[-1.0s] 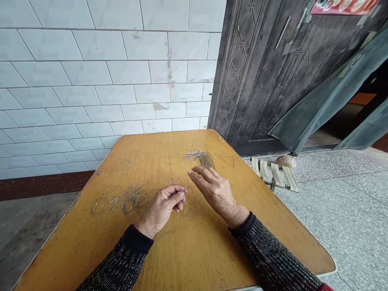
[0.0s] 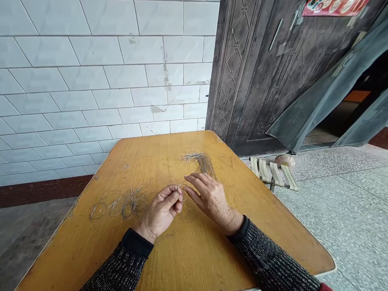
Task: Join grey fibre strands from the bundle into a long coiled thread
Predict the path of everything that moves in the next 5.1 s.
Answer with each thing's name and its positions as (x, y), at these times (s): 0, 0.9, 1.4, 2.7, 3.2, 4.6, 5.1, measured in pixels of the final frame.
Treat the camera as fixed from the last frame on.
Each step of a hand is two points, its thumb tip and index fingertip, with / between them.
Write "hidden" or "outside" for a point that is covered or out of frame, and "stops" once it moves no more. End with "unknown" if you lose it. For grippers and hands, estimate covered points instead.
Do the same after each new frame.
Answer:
long coiled grey fibre thread: (182, 188) (182, 190) (182, 187) (179, 186) (174, 183) stops
thin grey fibre strand: (186, 185) (186, 188) (188, 184) (192, 180) (191, 167) (188, 166) (187, 168)
left hand: (180, 194)/(180, 194) (180, 192)/(181, 197) (179, 192)/(179, 194) (177, 191)/(177, 191) (173, 188)/(174, 187) (178, 191)/(178, 190) (178, 189)/(177, 188)
right hand: (186, 188)/(185, 180) (189, 190)/(184, 182) (196, 182)/(190, 180) (197, 178)/(195, 179) (198, 173)/(196, 180) (185, 184)/(186, 189) (185, 184)/(185, 188)

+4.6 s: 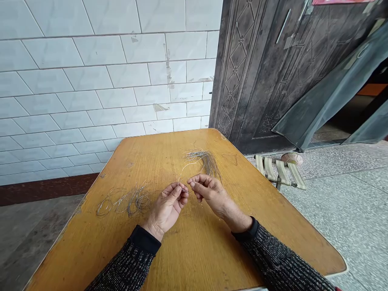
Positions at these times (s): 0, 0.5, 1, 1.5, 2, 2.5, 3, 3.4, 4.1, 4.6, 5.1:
thin grey fibre strand: (192, 164) (191, 166) (189, 165) (191, 166) (189, 165) (184, 159) (186, 162) (187, 165) (183, 158) (185, 160) (187, 177)
left hand: (182, 189)/(182, 188) (182, 187)/(181, 185) (183, 187)/(181, 187) (183, 187)/(182, 186) (181, 186)/(179, 185) (179, 186)/(178, 184) (183, 187)/(183, 187) (182, 187)/(184, 188) (179, 187)/(181, 185) (181, 188)/(183, 190) (177, 183)/(177, 179)

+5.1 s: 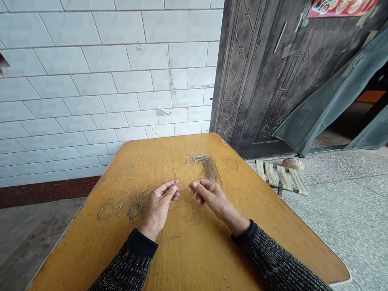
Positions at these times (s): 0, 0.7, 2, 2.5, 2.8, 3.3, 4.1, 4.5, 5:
long coiled grey fibre thread: (176, 179) (173, 192) (180, 190) (171, 195) (171, 194) (168, 196) (166, 197) (168, 194) (169, 194)
thin grey fibre strand: (188, 181) (191, 190) (192, 181) (193, 186) (192, 186) (205, 176) (220, 173) (219, 174) hidden
left hand: (178, 187)/(179, 183) (167, 181)/(175, 182) (180, 194)/(182, 190) (168, 196)/(169, 195) (168, 200)/(169, 201) (165, 198)/(164, 202) (164, 196)/(163, 204) (167, 194)/(164, 200) (168, 193)/(166, 201)
right hand: (192, 183)/(193, 194) (193, 185)/(197, 194) (196, 182)/(195, 183) (197, 186)/(195, 190) (198, 186)/(196, 190) (208, 175)/(208, 180) (223, 173)/(220, 173) (221, 174)/(221, 177) (215, 174)/(209, 172)

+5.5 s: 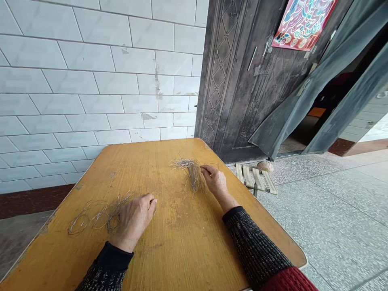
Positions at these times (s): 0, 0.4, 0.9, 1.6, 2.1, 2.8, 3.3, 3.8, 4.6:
long coiled grey fibre thread: (155, 200) (155, 201) (157, 201) (155, 189) (145, 187) (161, 191) (164, 193) (164, 195) (167, 199)
thin grey fibre strand: (199, 167) (205, 169) (200, 165) (190, 177) (176, 187) (172, 188) (169, 184) (170, 189) (176, 189)
left hand: (153, 201)/(151, 208) (153, 201)/(151, 208) (155, 201)/(154, 208) (154, 192)/(156, 183) (149, 188)/(152, 188) (162, 196)/(162, 192) (167, 198)/(165, 194) (164, 199)/(167, 190) (164, 205)/(171, 198)
right hand: (203, 170)/(199, 168) (208, 171)/(205, 169) (200, 166)/(201, 168) (191, 177)/(196, 184) (179, 189)/(176, 191) (179, 186)/(176, 188) (176, 192)/(170, 187) (179, 198)/(171, 193) (178, 201)/(173, 198)

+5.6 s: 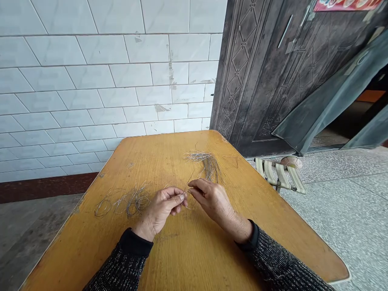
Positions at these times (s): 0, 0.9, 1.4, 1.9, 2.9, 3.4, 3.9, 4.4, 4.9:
long coiled grey fibre thread: (185, 195) (180, 190) (179, 187) (178, 186) (183, 191) (179, 188) stops
thin grey fibre strand: (190, 179) (180, 173) (176, 172) (173, 161) (179, 170) (183, 178) stops
left hand: (186, 196)/(186, 200) (181, 192)/(182, 195) (178, 190)/(179, 191) (179, 190)/(178, 190) (184, 193)/(185, 195) (181, 191)/(181, 192) stops
right hand: (191, 189)/(188, 188) (187, 186)/(186, 189) (191, 185)/(186, 187) (187, 196)/(188, 192) (193, 183)/(195, 188) (183, 197)/(186, 194) (185, 193)/(188, 194) (191, 185)/(190, 194) (190, 188)/(189, 198)

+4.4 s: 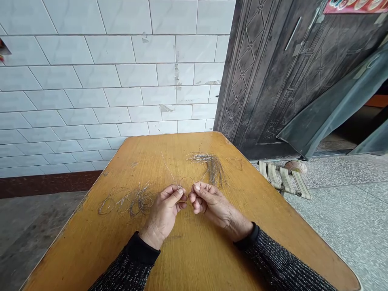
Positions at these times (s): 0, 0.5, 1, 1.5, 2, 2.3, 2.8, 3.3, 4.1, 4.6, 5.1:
long coiled grey fibre thread: (183, 188) (183, 189) (186, 194) (185, 193) (187, 199) (188, 199) (189, 196) stops
thin grey fibre strand: (187, 178) (187, 181) (192, 186) (192, 187) (190, 194) (191, 195) (193, 190) (193, 188) (194, 189) (191, 190) (196, 191)
left hand: (184, 191)/(183, 194) (186, 192)/(183, 195) (188, 195)/(191, 195) (187, 194)/(190, 193) (191, 199)/(189, 207) (193, 200)/(190, 206) (191, 197)/(188, 199) (190, 196)/(187, 196) (189, 195)/(188, 195) (188, 192)/(187, 197) (190, 197)/(188, 199)
right hand: (196, 187)/(194, 196) (195, 189)/(194, 199) (194, 184)/(198, 195) (196, 187)/(195, 190) (194, 197)/(186, 189) (194, 197)/(189, 191) (199, 191)/(195, 189) (201, 189)/(196, 189) (198, 187)/(196, 183) (197, 194)/(190, 189) (197, 189)/(197, 181)

